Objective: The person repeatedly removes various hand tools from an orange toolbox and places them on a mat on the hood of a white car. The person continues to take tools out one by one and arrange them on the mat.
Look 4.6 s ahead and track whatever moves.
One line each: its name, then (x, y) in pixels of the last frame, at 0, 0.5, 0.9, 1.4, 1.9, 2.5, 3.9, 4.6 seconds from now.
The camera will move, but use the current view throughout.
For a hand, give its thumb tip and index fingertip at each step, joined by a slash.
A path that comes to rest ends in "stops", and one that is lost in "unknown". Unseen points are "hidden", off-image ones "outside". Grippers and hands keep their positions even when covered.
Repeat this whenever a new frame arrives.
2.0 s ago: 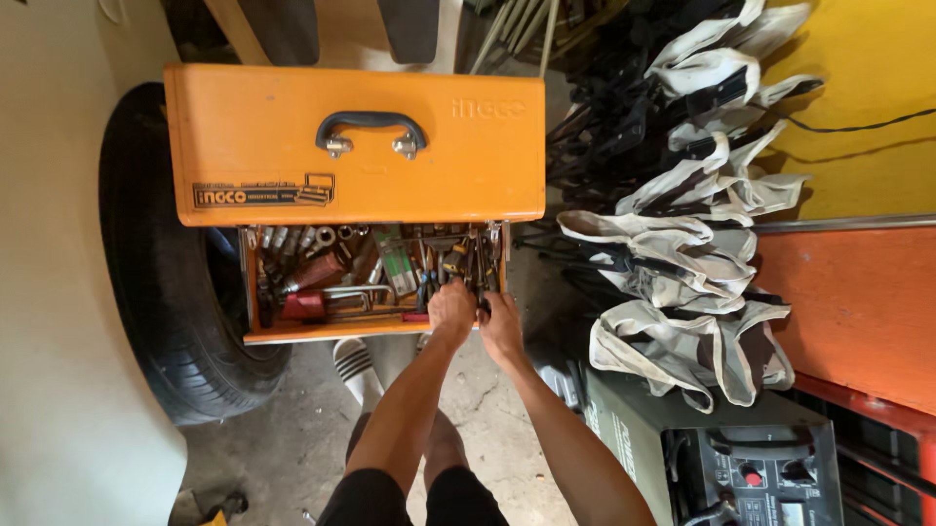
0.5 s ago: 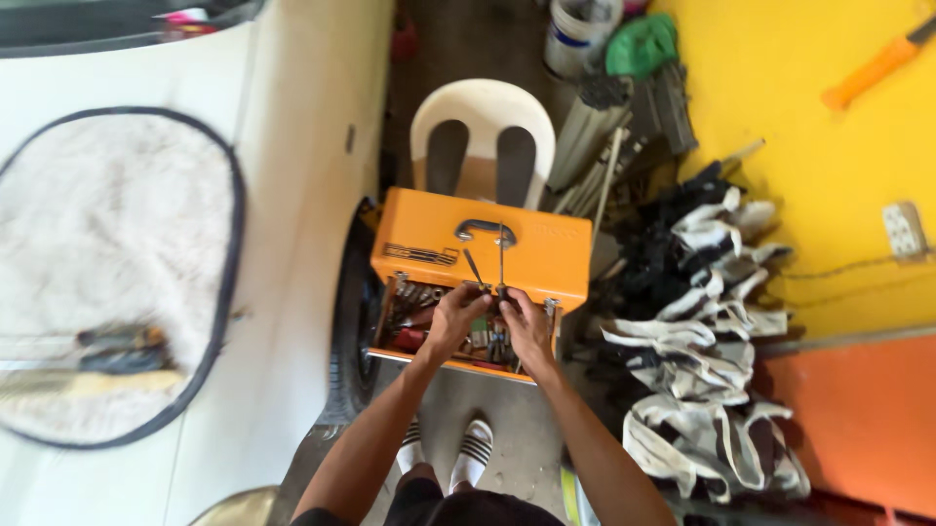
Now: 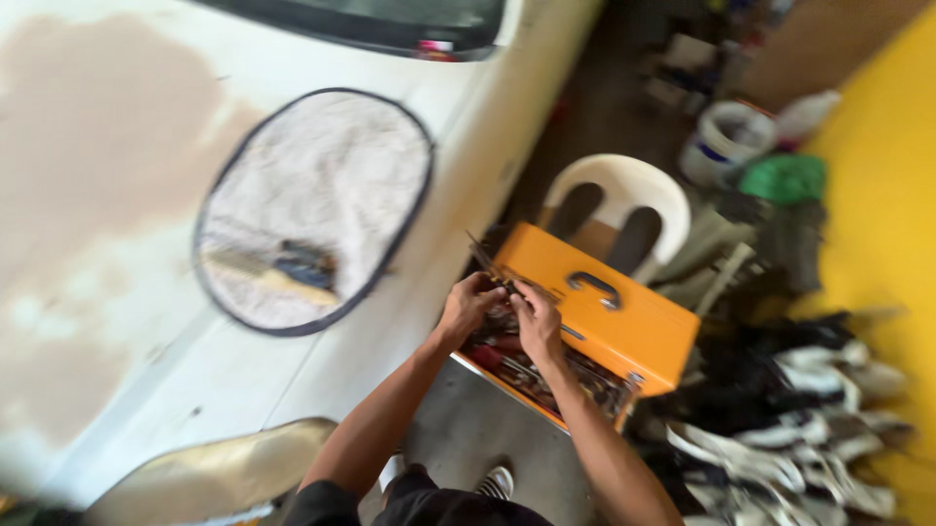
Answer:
pair of dark-handled screwdrivers: (494, 270) (393, 228) (358, 226) (367, 237) (330, 232) stops
thick reddish-brown impact driver: (511, 332) (511, 332) (511, 332) (511, 332) (511, 332) (511, 332) (520, 337) (540, 343)
left hand: (501, 290)/(497, 286) (389, 239)/(390, 238) (317, 234)/(328, 218) (337, 235)/(345, 223) (430, 216)/(426, 177) (532, 285)/(535, 252) (514, 348)/(517, 338) (532, 349)/(538, 334)
right hand: (514, 296)/(517, 280) (400, 243)/(404, 225) (369, 232)/(370, 219) (373, 243)/(370, 227) (449, 235)/(484, 198) (616, 328)/(661, 299) (552, 373)/(556, 360) (557, 371)/(570, 356)

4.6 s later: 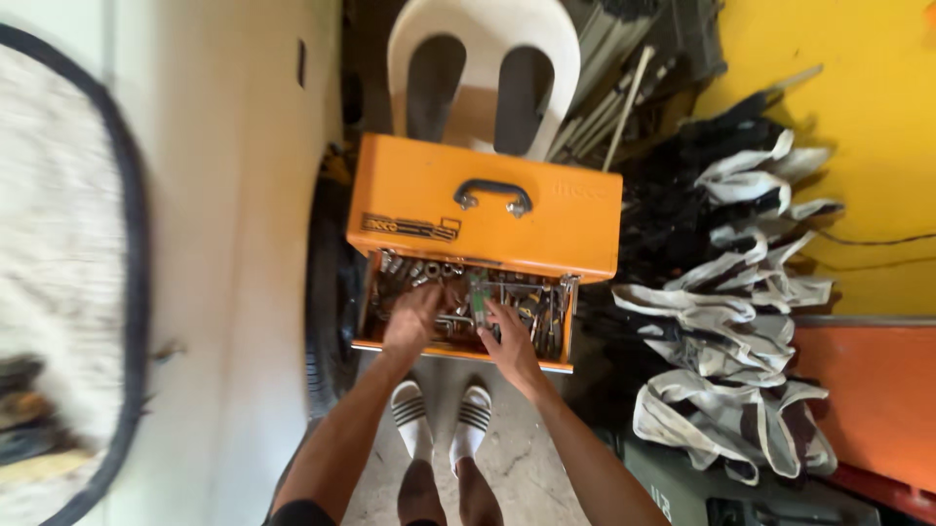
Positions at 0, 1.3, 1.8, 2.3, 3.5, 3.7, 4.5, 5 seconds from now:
thick reddish-brown impact driver: (445, 297) outside outside outside outside stops
left hand: (438, 309)/(437, 287) outside outside outside (429, 301)/(415, 251) (471, 321)/(461, 274) (402, 336)/(398, 320) (410, 319)/(415, 300)
right hand: (479, 331)/(487, 300) outside/(11, 348) (18, 333)/outside (34, 355)/outside (524, 330)/(542, 281) (566, 343)/(580, 301) (460, 351)/(460, 335) (464, 339)/(466, 330)

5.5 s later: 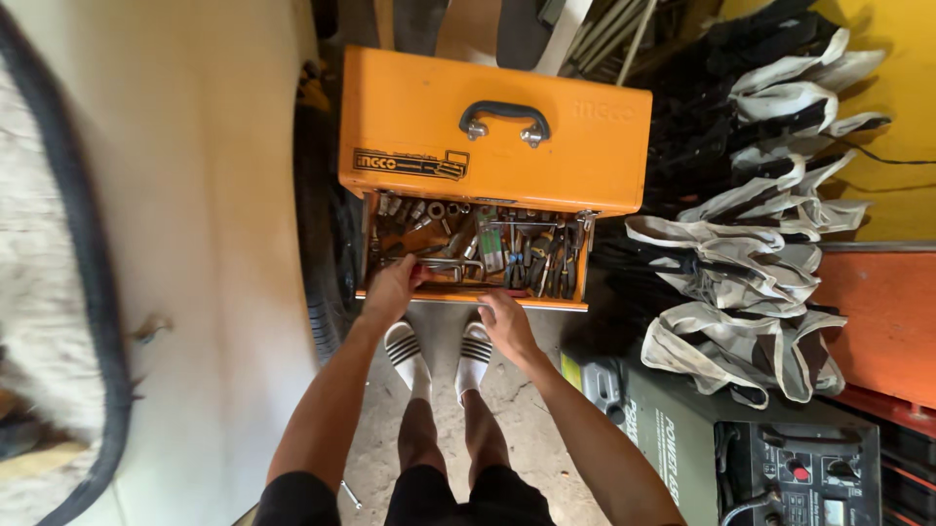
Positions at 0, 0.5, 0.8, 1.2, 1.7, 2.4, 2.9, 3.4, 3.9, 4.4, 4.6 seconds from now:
red hex key holder: (417, 272) (447, 272) (375, 339) (68, 431) outside outside stops
left hand: (419, 278)/(416, 265) (436, 265)/(438, 255) (365, 324)/(365, 308) (82, 398)/(113, 377) outside outside (47, 260)/(42, 220) (391, 285)/(381, 227) (503, 279)/(503, 245) (424, 288)/(435, 279) (407, 292)/(410, 285)
right hand: (481, 308)/(482, 298) (470, 276)/(466, 257) (417, 319)/(412, 291) (207, 389)/(204, 359) (70, 264)/(67, 248) (85, 233)/(83, 210) (206, 254)/(212, 214) (540, 308)/(578, 233) (631, 318)/(662, 274) (522, 317)/(524, 295) (486, 315)/(485, 297)

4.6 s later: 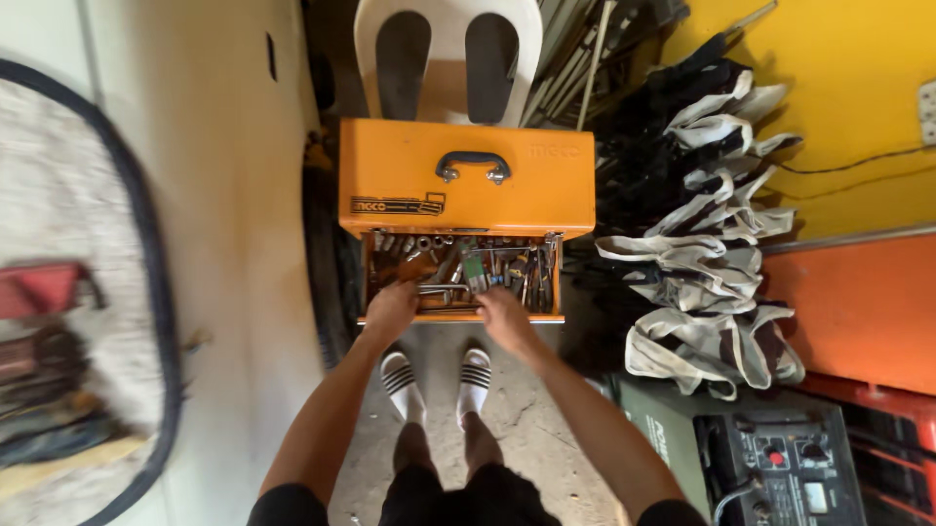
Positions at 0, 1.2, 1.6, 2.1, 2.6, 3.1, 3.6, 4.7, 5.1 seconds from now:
long silver hex key: (442, 288) (429, 269) (416, 255) (290, 248) (139, 234) (126, 210) (101, 224) (47, 246) (47, 246)
left hand: (414, 295)/(415, 290) (432, 270)/(434, 270) (399, 245)/(406, 240) (217, 249)/(235, 242) (5, 252)/(11, 244) (22, 226)/(24, 216) (38, 236)/(40, 218) (417, 291)/(419, 283) (401, 290)/(399, 290)
right hand: (480, 309)/(479, 294) (461, 284)/(463, 277) (459, 280)/(456, 266) (367, 278)/(359, 262) (210, 248)/(208, 239) (176, 230)/(175, 211) (211, 246)/(200, 218) (498, 300)/(497, 284) (460, 308)/(458, 299)

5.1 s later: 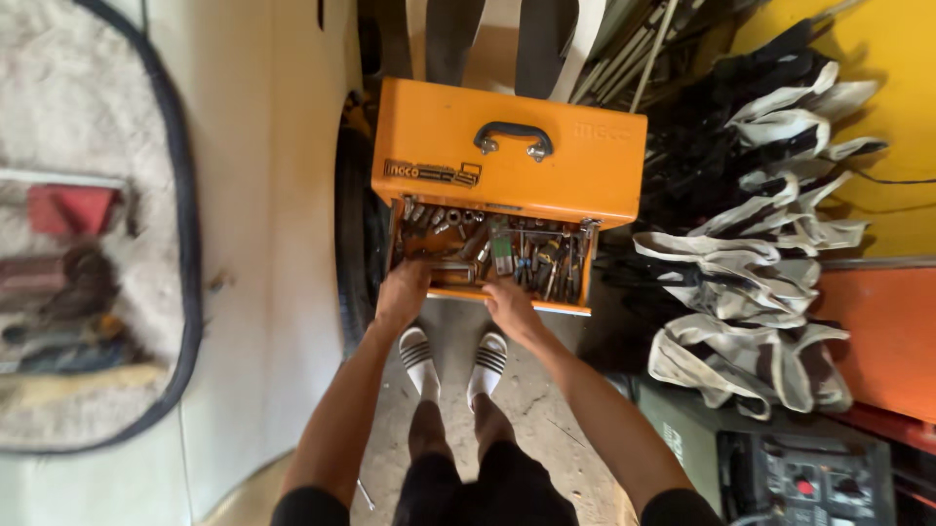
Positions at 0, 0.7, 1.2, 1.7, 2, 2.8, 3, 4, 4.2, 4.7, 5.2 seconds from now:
long silver hex key: (450, 267) (460, 263) (463, 265) (471, 263) (472, 250) (270, 226) (193, 217) (122, 175) (116, 183) (84, 192) (44, 192)
left hand: (426, 273)/(423, 272) (443, 273)/(446, 267) (442, 269)/(443, 264) (450, 272)/(448, 265) (444, 258)/(443, 252) (220, 213)/(245, 206) (143, 194)/(168, 185) (115, 143)/(112, 161) (115, 160)/(92, 165) (85, 177)/(83, 159) (233, 188)/(235, 174)
right hand: (486, 299)/(485, 289) (477, 270)/(474, 260) (478, 272)/(479, 262) (490, 265)/(491, 260) (509, 244)/(499, 240) (359, 221)/(352, 220) (291, 213)/(281, 212) (207, 179)/(205, 163) (209, 183)/(203, 166) (214, 191)/(207, 163) (297, 202)/(296, 179)

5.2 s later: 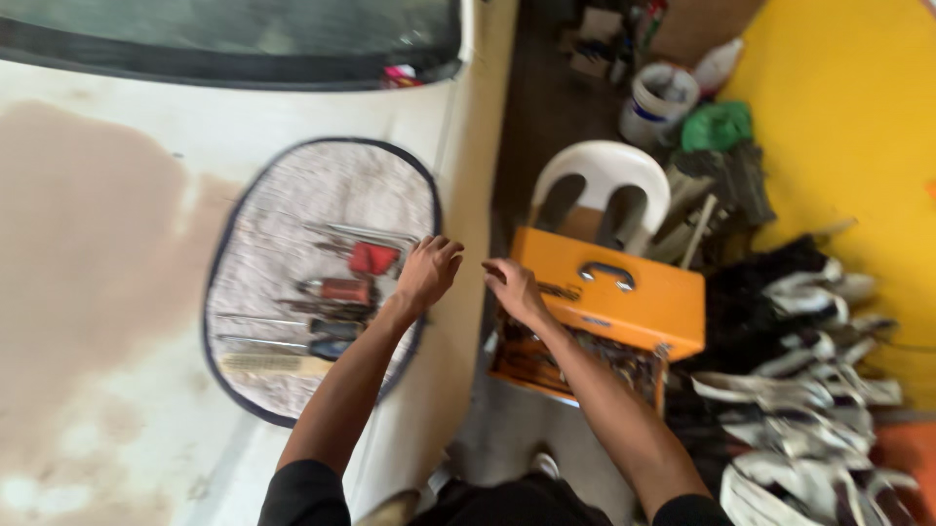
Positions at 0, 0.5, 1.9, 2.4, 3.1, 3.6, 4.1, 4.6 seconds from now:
thin metal hex key: hidden hidden (563, 383) (563, 383) (534, 309) (430, 257) (424, 254) hidden
left hand: (459, 258)/(459, 250) (557, 302)/(556, 297) (534, 370)/(536, 365) (535, 369)/(533, 368) (530, 301)/(520, 294) (415, 250)/(411, 247) (411, 250)/(405, 245) (423, 248)/(423, 240)
right hand: (486, 276)/(487, 261) (613, 325)/(611, 313) (599, 361)/(596, 356) (591, 379)/(589, 373) (548, 316)/(541, 313) (444, 265)/(444, 260) (441, 266)/(438, 253) (474, 271)/(466, 252)

